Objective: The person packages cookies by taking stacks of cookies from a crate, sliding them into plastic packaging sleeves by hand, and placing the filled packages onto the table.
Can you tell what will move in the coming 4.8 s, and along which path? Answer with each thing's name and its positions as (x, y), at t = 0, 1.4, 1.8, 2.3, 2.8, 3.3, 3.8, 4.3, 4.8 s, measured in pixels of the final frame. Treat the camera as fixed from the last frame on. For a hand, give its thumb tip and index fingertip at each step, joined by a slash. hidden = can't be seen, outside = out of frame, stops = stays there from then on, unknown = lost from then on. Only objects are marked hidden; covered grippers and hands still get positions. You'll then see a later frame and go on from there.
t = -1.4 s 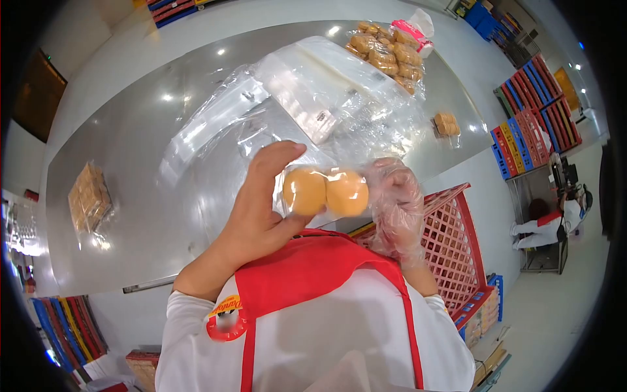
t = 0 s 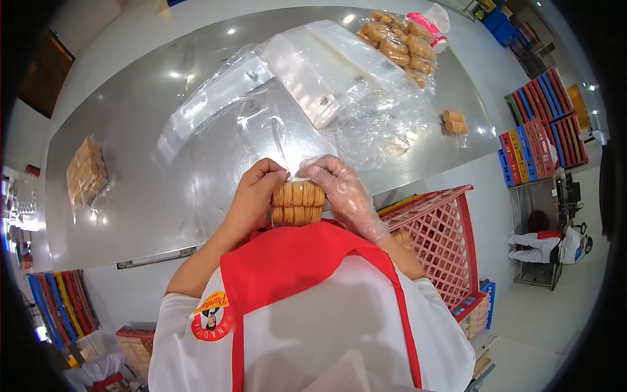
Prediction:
wrapped pack of round cookies: (298, 202) (290, 216) (288, 216) (298, 165) (354, 170) (372, 162) (338, 143) (308, 73) (231, 92)
clear plastic packaging sleeve: (269, 132) (269, 132) (269, 132) (269, 132) (269, 132) (279, 114) (305, 88) (330, 113) (245, 110)
left hand: (282, 172)/(286, 176) (269, 191)/(281, 189) (276, 203)/(276, 203) (278, 148)/(298, 160) (279, 190)/(288, 178) (277, 156)/(280, 148) (306, 135)/(332, 100) (350, 209)/(375, 187) (189, 75)/(199, 61)
right hand: (312, 169)/(306, 172) (300, 185)/(293, 188) (305, 189)/(292, 199) (334, 160)/(305, 136) (372, 165)/(357, 143) (383, 172)/(379, 131) (319, 160)/(333, 112) (308, 77)/(311, 58) (221, 116)/(212, 67)

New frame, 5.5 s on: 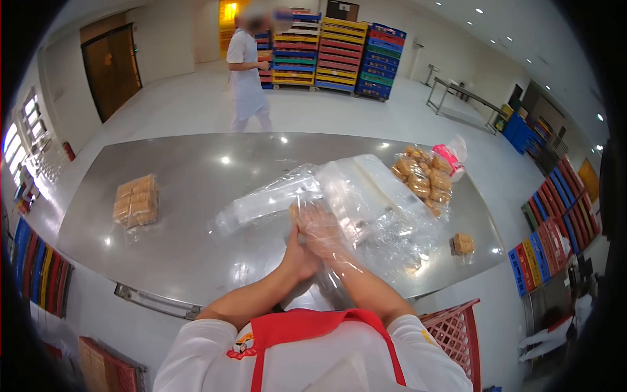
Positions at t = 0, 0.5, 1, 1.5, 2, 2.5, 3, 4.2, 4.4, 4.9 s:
wrapped pack of round cookies: hidden hidden hidden hidden hidden hidden (418, 345) (362, 296) (378, 282) (342, 301)
left hand: (301, 226)/(327, 230) (324, 281)/(327, 286) (322, 280)/(325, 285) (321, 279)/(324, 284) (327, 277)/(326, 290) (319, 274)/(321, 289) (322, 279)/(321, 294) (363, 299)/(369, 268) (375, 290)/(374, 258) (340, 274)/(340, 274)
right hand: (303, 225)/(298, 206) (306, 235)/(301, 216) (322, 255)/(316, 239) (336, 275)/(335, 269) (421, 356)/(423, 357) (411, 350)/(414, 349) (425, 346)/(425, 346) unknown

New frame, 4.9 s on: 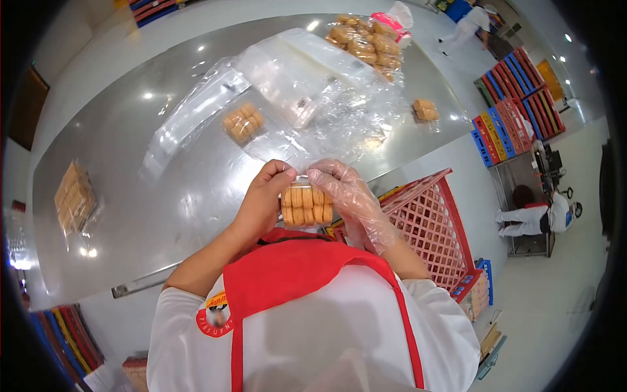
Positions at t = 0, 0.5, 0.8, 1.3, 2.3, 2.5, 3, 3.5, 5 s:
wrapped pack of round cookies: (307, 205) (280, 216) (281, 215) (276, 223) (285, 186) (322, 165) (351, 166) (304, 187) (280, 189)
left hand: (293, 170)/(292, 170) (264, 182)/(260, 187) (256, 182)/(253, 192) (249, 202)/(253, 199) (276, 183)/(272, 190) (294, 163)/(298, 164) (320, 192)/(328, 162) (295, 178)/(292, 161) (259, 183)/(258, 181)
right hand: (312, 169)/(308, 170) (281, 175)/(275, 187) (284, 178)/(281, 190) (279, 189)/(273, 189) (318, 181)/(282, 153) (339, 158)/(316, 129) (355, 171)/(349, 127) (324, 156)/(317, 155) (291, 177)/(290, 180)

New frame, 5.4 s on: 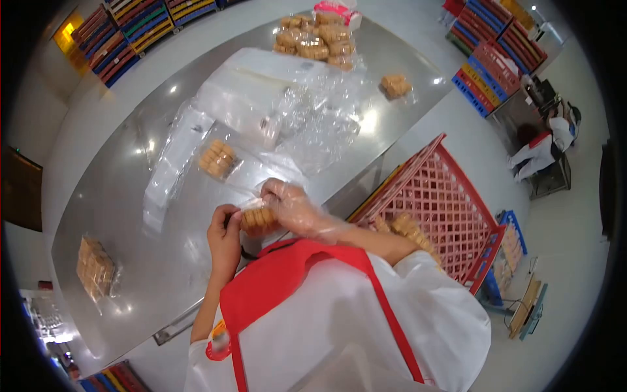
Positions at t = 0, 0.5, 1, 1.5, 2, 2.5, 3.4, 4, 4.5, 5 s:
wrapped pack of round cookies: (260, 220) (261, 222) (264, 225) (261, 227) (265, 231) (265, 230) (259, 218) (357, 179) (362, 202) (316, 166)
left hand: (234, 214)/(235, 213) (242, 217)/(235, 214) (242, 218)/(241, 215) (242, 216)/(241, 212) (245, 219)/(247, 222) (243, 215)/(240, 208) (258, 227)/(249, 214) (300, 195)/(293, 179) (280, 193)/(280, 184) (262, 186)/(273, 160)
right hand: (265, 197)/(267, 200) (267, 201)/(271, 201) (268, 203)/(269, 203) (269, 207)/(272, 208) (262, 211)/(263, 214) (264, 205)/(259, 206) (263, 214)/(254, 197) (366, 182)/(354, 153) (371, 201)/(370, 180) (319, 178)/(321, 141)

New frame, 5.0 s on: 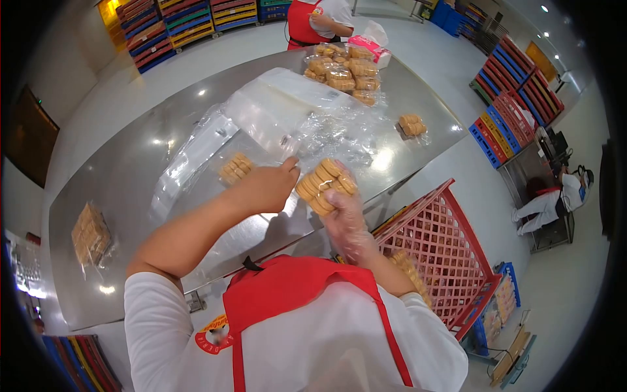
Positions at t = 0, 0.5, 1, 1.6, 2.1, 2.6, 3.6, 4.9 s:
wrapped pack of round cookies: (326, 186) (281, 191) (254, 186) (228, 172) (226, 162) (239, 148) stops
wrapped pack of round cookies: hidden hidden hidden hidden hidden hidden (407, 254) (210, 222)
clear plastic packaging sleeve: (262, 174) (272, 193) (271, 199) (250, 189) (253, 183) (262, 174) stops
left hand: (274, 194)/(288, 174) (304, 219)/(308, 195) (315, 233)/(317, 198) (292, 227)/(297, 203) (227, 171)/(202, 170) (214, 171)/(209, 166) (223, 175)/(221, 170) (203, 209)/(204, 189)
right hand: (327, 194)/(334, 163) (290, 187)/(283, 182) (269, 185)/(264, 185) (244, 179)/(240, 185) (237, 174)/(235, 177) (352, 233)/(350, 232) (411, 255)/(412, 257) (213, 199)/(221, 191)

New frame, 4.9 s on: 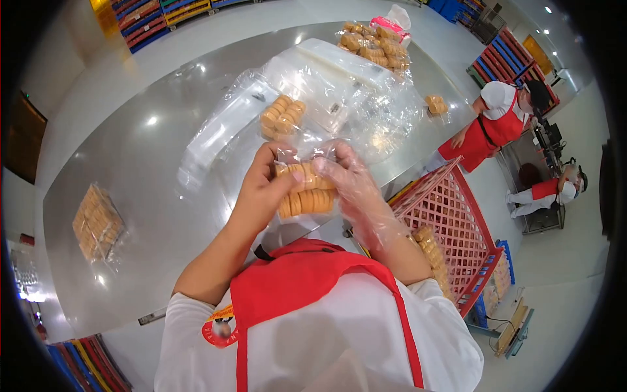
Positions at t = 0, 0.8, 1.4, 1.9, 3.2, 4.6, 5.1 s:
wrapped pack of round cookies: (305, 189) (297, 205) (294, 203) (334, 191) (331, 174) (278, 200) (234, 217)
left hand: (297, 175)/(292, 153) (282, 182)/(279, 187) (282, 178)/(283, 176) (327, 172)/(325, 170) (312, 157)/(311, 157) (261, 177)/(265, 177) (219, 195)/(223, 190)
right hand: (317, 162)/(314, 154) (301, 176)/(297, 181) (435, 269)/(441, 264) (404, 173)/(397, 166) (336, 148)/(331, 154) (286, 170)/(279, 170) (244, 186)/(241, 183)

